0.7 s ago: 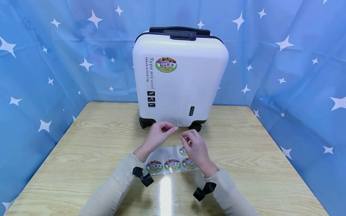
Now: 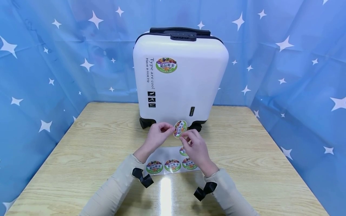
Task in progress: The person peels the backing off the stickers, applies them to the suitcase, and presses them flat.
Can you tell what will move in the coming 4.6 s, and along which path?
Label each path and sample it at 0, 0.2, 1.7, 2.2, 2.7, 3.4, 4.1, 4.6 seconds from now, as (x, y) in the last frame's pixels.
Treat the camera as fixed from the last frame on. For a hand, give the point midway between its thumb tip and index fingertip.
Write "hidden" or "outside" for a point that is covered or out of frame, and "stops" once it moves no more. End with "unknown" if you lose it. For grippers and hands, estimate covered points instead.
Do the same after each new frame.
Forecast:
oval fruit sticker: (180, 128) (179, 129) (178, 135) (182, 130) (183, 128) (184, 118) (187, 107) (188, 98)
left hand: (179, 130) (178, 130) (178, 135) (180, 132) (181, 128) (180, 118) (182, 107) (182, 98)
right hand: (185, 138) (186, 137) (189, 137) (195, 132) (196, 129) (198, 119) (201, 109) (202, 100)

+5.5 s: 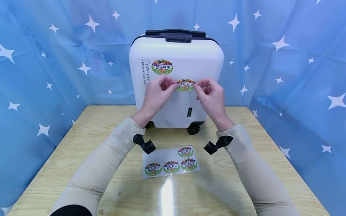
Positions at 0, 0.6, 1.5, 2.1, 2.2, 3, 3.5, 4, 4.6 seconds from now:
oval fruit sticker: (185, 85) (187, 75) (187, 68) stops
left hand: (181, 84) (182, 73) (183, 66) (182, 64) (182, 65) (179, 69) (186, 68) (186, 68) (185, 78)
right hand: (200, 85) (201, 74) (201, 67) (200, 66) (200, 66) (202, 71) (197, 66) (196, 67) (195, 78)

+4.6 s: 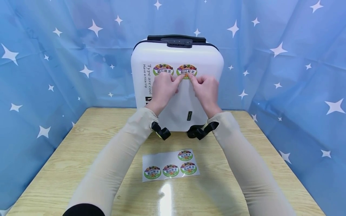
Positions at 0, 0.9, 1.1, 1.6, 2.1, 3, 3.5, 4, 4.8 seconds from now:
left hand: (185, 82) (184, 79) (183, 81) (183, 84) (183, 84) (182, 100) (182, 111) (182, 120) (179, 138)
right hand: (196, 82) (199, 78) (198, 80) (198, 82) (197, 84) (191, 102) (191, 109) (192, 116) (193, 131)

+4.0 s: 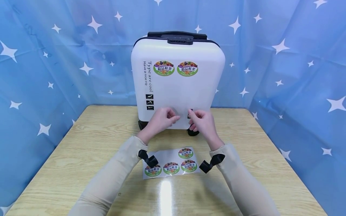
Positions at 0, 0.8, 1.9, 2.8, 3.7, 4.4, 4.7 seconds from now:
oval fruit sticker: (185, 154) (185, 154) (185, 154) (185, 154) (184, 146) (181, 144) (181, 143)
left hand: (182, 118) (180, 136) (180, 151) (178, 153) (179, 147) (181, 144) (182, 143)
right hand: (193, 114) (194, 129) (194, 147) (193, 154) (189, 147) (187, 145) (187, 145)

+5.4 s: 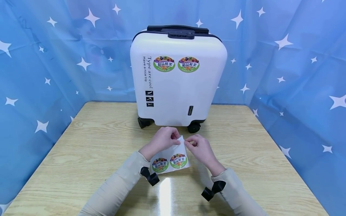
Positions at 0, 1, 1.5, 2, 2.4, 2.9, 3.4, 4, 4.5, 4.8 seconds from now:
oval fruit sticker: (183, 141) (184, 143) (185, 143) (186, 144) (186, 144) (187, 144) (186, 143) (183, 138) (181, 131) (179, 130)
white sticker backing sheet: (172, 155) (169, 155) (165, 156) (163, 158) (161, 159) (160, 160) stops
left hand: (183, 141) (177, 143) (173, 144) (170, 146) (168, 148) (167, 150) (169, 148) (177, 141) (181, 135) (180, 136)
right hand: (189, 143) (192, 143) (193, 144) (195, 144) (195, 144) (197, 144) (197, 143) (195, 137) (193, 131) (190, 131)

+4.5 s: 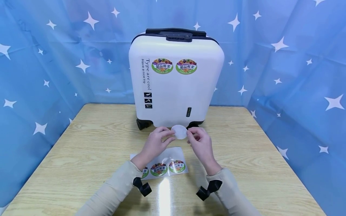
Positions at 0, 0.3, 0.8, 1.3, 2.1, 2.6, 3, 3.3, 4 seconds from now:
oval fruit sticker: (179, 132) (178, 131) (178, 128) (178, 130) (175, 123) (175, 123) (177, 125) (175, 126) (173, 130)
left hand: (179, 136) (179, 137) (178, 136) (175, 135) (175, 131) (176, 131) (177, 132) (176, 132) (170, 127)

